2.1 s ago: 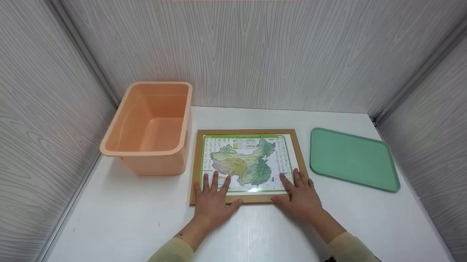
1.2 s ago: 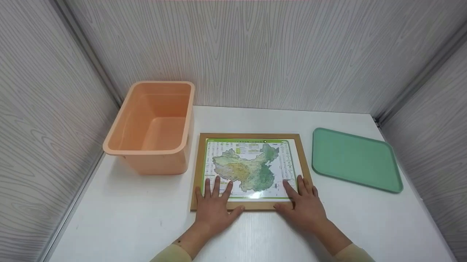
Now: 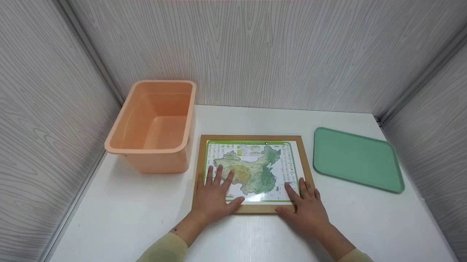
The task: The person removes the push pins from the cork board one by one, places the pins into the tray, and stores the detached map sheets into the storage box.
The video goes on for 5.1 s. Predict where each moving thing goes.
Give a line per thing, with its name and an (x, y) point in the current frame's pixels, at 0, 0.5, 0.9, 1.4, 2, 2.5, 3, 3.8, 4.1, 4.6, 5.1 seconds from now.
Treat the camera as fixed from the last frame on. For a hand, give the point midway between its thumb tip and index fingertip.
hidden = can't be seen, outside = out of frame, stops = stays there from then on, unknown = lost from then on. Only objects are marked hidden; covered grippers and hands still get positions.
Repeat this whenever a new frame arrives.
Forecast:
left hand: (235, 180) (232, 165) stops

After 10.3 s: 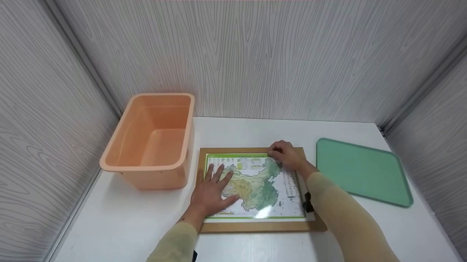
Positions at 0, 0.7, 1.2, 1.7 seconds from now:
small metal push pin: (268, 153) (266, 150) (272, 146) (288, 141)
right hand: (265, 149) (263, 148) (269, 143) (287, 137)

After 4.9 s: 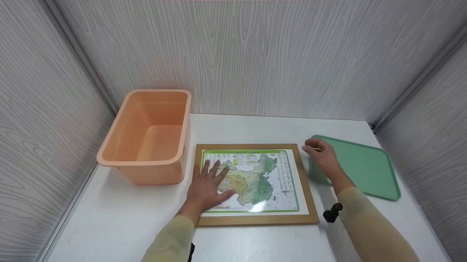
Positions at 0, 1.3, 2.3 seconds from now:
right hand: (301, 141) (279, 148) (278, 150)

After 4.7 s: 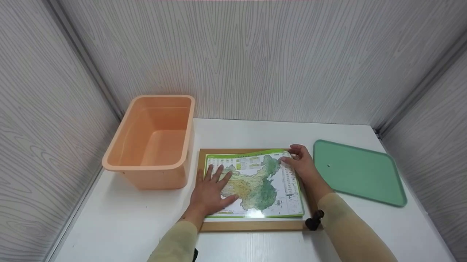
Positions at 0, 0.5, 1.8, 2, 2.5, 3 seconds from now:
right hand: (283, 148) (279, 153) (285, 169) stops

